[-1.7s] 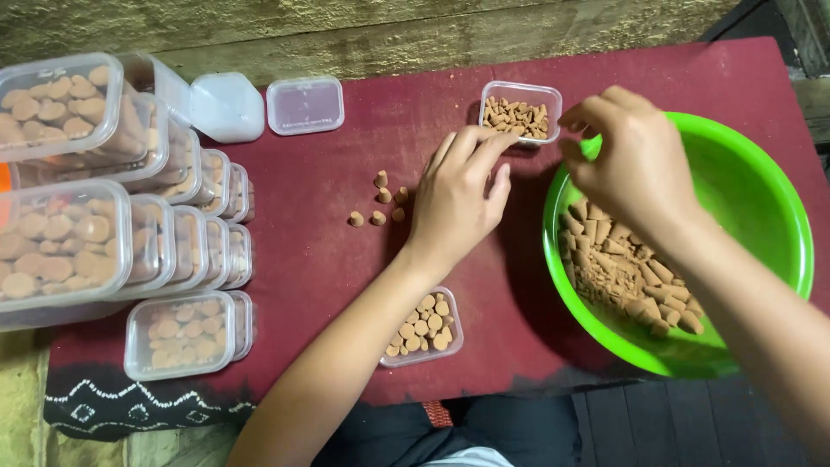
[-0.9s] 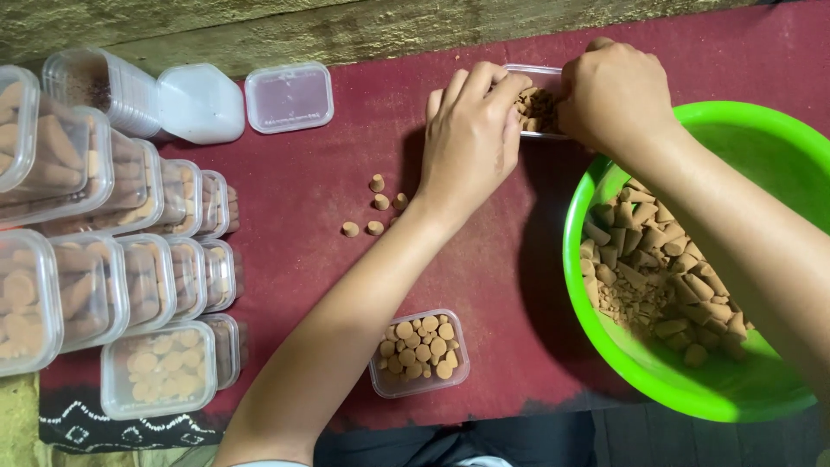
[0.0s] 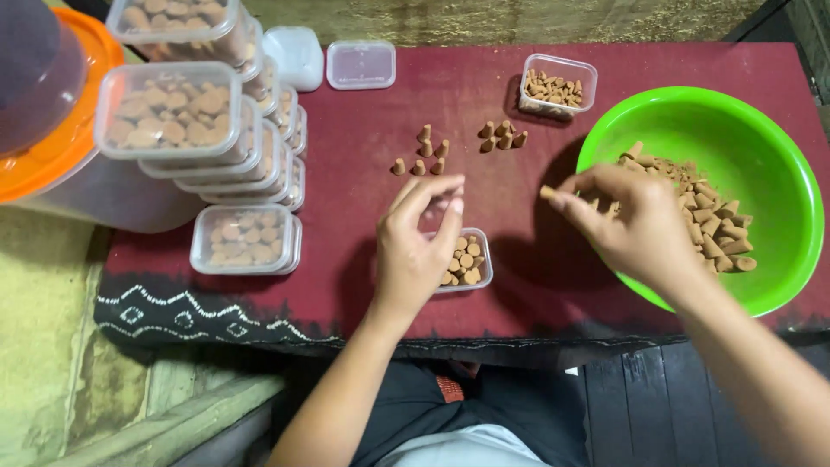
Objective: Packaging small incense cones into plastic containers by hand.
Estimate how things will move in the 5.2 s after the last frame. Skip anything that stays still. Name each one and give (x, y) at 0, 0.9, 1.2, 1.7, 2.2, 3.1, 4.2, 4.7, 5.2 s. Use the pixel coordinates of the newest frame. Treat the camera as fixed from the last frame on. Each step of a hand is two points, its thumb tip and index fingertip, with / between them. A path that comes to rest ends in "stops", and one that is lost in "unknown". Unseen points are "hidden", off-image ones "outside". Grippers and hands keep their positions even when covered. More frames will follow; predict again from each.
small brown incense cone: (547, 193) (459, 297) (459, 304) stops
left hand: (454, 201)/(463, 183) (456, 306)/(453, 298) (453, 307)/(454, 295) (451, 305)/(452, 295) (454, 304)/(455, 296) (451, 303)/(459, 295) (454, 309)/(460, 301) (452, 307)/(459, 297) (455, 311)/(453, 297)
right hand: (551, 200)/(562, 204) (463, 309)/(464, 301) (467, 311)/(469, 305) (469, 311)/(473, 305) (470, 312)/(472, 306) (467, 311)/(469, 307) stops

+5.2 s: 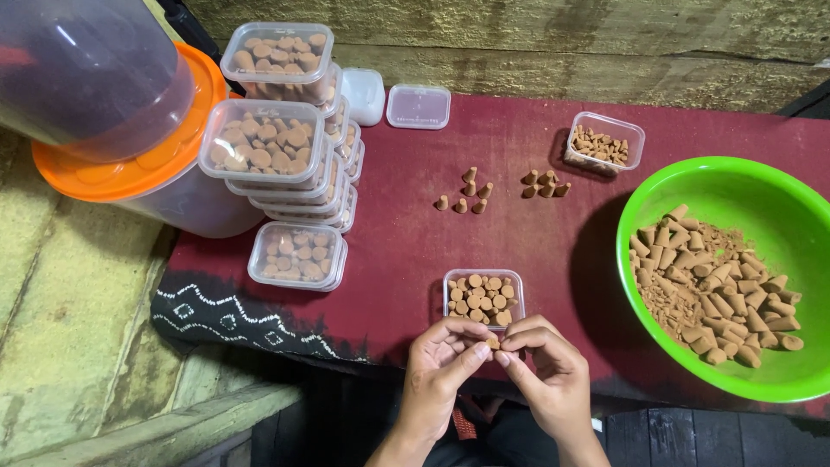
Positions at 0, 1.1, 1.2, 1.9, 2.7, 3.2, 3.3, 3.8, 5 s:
small brown incense cone: (493, 344) (489, 313) (487, 307) (483, 313) (482, 317) (482, 319) (482, 318) (482, 320) hidden
left hand: (488, 347)/(487, 333) (424, 311)/(432, 305) (420, 308)/(425, 300) (464, 323)/(464, 310) (461, 321)/(465, 310) (462, 321)/(466, 310) (463, 321)/(466, 310) (463, 321)/(467, 310) (470, 331)/(473, 315)
right hand: (497, 354)/(501, 351) (494, 318)/(494, 315) (489, 310)/(493, 311) (490, 318)/(490, 310) (499, 329)/(485, 311) (497, 332)/(487, 309) (495, 335)/(486, 311) (492, 338)/(488, 320) (481, 333)/(486, 314)

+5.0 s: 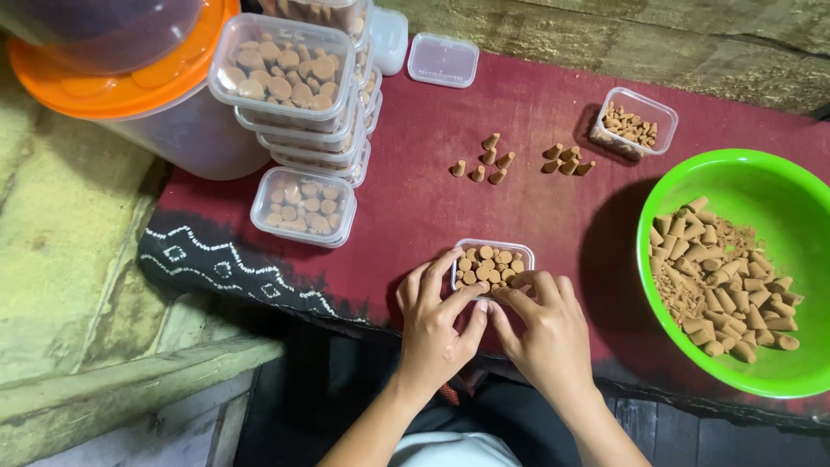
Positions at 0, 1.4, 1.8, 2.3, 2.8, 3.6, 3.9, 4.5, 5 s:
left hand: (482, 303)/(486, 287) (472, 311)/(491, 273) (472, 311)/(492, 274) (469, 303)/(491, 261) (467, 300)/(492, 259) (455, 295)/(481, 264) (451, 295)/(474, 263) (450, 294)/(468, 264) (450, 298)/(467, 270)
right hand: (490, 307)/(497, 288) (501, 297)/(503, 272) (498, 299)/(501, 274) (500, 286)/(498, 259) (499, 286)/(494, 261) (496, 282)/(486, 263) (481, 271)/(489, 268) stops

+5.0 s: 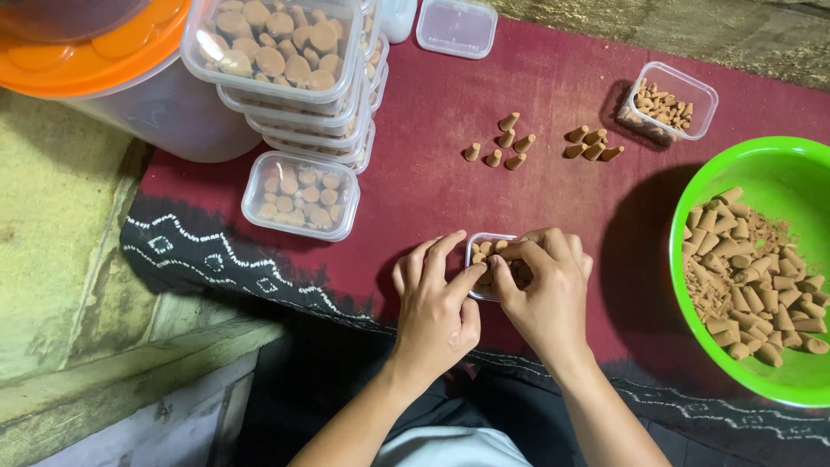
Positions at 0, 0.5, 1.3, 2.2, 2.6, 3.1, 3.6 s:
small brown incense cone: hidden hidden hidden hidden hidden (671, 109) (579, 263)
left hand: (462, 299)/(482, 268) (468, 298)/(489, 255) (557, 242)/(581, 212) (622, 97)/(645, 80) (626, 87)/(651, 61) (606, 107)/(633, 82) (545, 260)/(564, 256)
right hand: (496, 265)/(501, 262) (509, 262)/(510, 251) (606, 252)/(616, 228) (649, 111)/(654, 103) (649, 100)/(646, 98) (678, 114)/(678, 113) (589, 275)/(585, 260)

